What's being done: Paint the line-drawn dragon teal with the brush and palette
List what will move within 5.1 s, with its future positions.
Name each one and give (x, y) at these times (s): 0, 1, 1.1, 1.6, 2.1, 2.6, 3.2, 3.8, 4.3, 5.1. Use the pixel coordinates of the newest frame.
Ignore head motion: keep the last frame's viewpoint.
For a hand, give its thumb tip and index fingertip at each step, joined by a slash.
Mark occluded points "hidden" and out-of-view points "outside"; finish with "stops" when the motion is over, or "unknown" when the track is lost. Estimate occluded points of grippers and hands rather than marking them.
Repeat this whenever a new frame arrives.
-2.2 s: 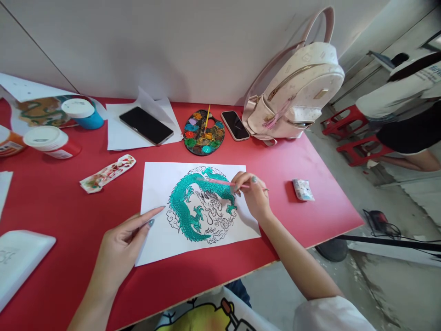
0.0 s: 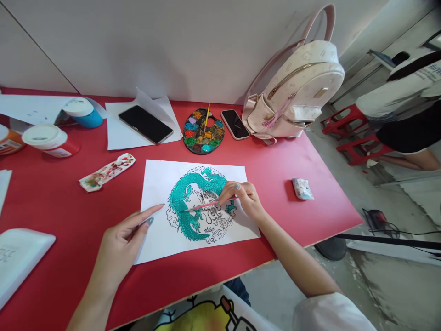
pink paintbrush: (212, 204) (211, 205) (207, 200) (211, 200) (210, 197) (214, 200) (215, 207) (216, 213) stops
right hand: (234, 184)/(217, 209) (238, 184)/(216, 210) (237, 186)/(215, 209) (241, 182)/(219, 210) (241, 183)/(218, 209) (245, 182)/(220, 211) (245, 182)/(222, 215) (243, 184)/(224, 219) stops

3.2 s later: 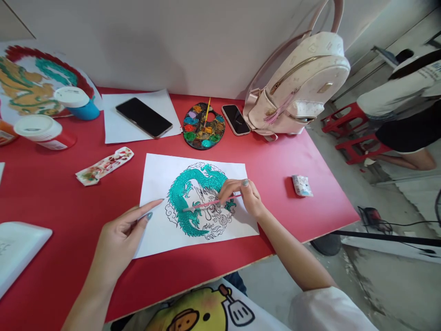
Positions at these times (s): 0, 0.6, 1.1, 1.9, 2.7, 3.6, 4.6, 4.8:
pink paintbrush: (215, 202) (216, 208) (218, 211) (216, 210) (221, 211) (228, 211) (236, 157) (235, 158)
right hand: (245, 178)/(222, 211) (244, 180)/(223, 214) (242, 180)/(223, 213) (242, 181)/(223, 213) (244, 180)/(224, 215) (251, 178)/(230, 215) (253, 162)/(243, 171) (244, 164)/(238, 165)

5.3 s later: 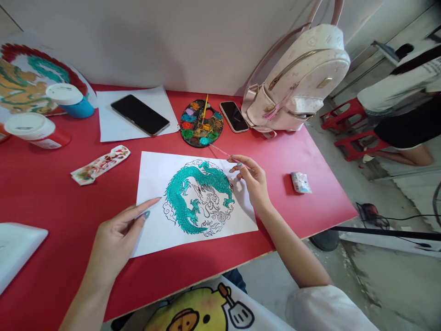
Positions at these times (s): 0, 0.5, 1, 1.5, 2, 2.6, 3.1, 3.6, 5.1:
pink paintbrush: (232, 157) (231, 156) (231, 156) (233, 152) (228, 171) (227, 172) (229, 171) (225, 173) (229, 171)
right hand: (237, 163)/(231, 159) (237, 162)/(230, 157) (238, 161)/(230, 156) (246, 159)/(237, 156) (243, 164)/(232, 173) stops

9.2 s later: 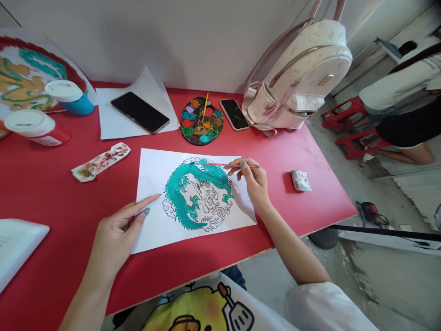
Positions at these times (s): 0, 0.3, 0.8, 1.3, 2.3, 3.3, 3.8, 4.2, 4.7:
pink paintbrush: (227, 165) (228, 165) (231, 167) (235, 169) (246, 169) (239, 171) (256, 175) (239, 171) (237, 171)
right hand: (241, 160)/(229, 168) (242, 160)/(231, 167) (244, 159)/(232, 169) (251, 158)/(238, 171) (267, 159)/(249, 173) (259, 161)/(243, 175) (269, 160)/(252, 175) (253, 164)/(237, 177) (254, 165)/(236, 178)

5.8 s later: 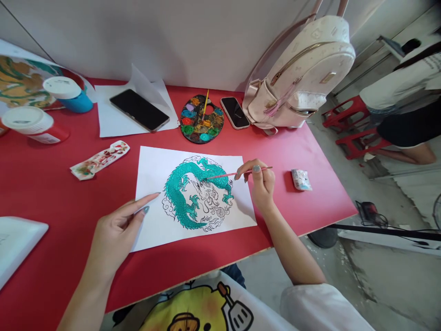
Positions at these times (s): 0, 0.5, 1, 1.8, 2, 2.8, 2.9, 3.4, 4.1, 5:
pink paintbrush: (237, 174) (240, 172) (243, 170) (245, 168) (247, 168) (254, 171) (252, 172) (257, 173) (266, 175) (250, 204)
paper with teal dragon line drawing: (194, 193) (194, 193) (194, 193) (194, 193) (194, 193) (194, 193) (194, 193) (194, 193) (188, 198) (180, 202)
left hand: (145, 211)/(152, 196) (145, 211)/(152, 196) (145, 212)/(152, 196) (144, 211)/(152, 195) (144, 211)/(152, 195) (144, 210)/(152, 195) (144, 210)/(152, 195) (144, 210)/(151, 195) (141, 216)/(140, 197) (135, 207)/(100, 188)
right hand: (255, 163)/(237, 179) (259, 161)/(240, 175) (262, 160)/(243, 174) (265, 159)/(246, 172) (267, 159)/(247, 172) (272, 158)/(254, 171) (272, 158)/(254, 171) (276, 158)/(258, 172) (289, 156)/(266, 168) (259, 206)/(249, 209)

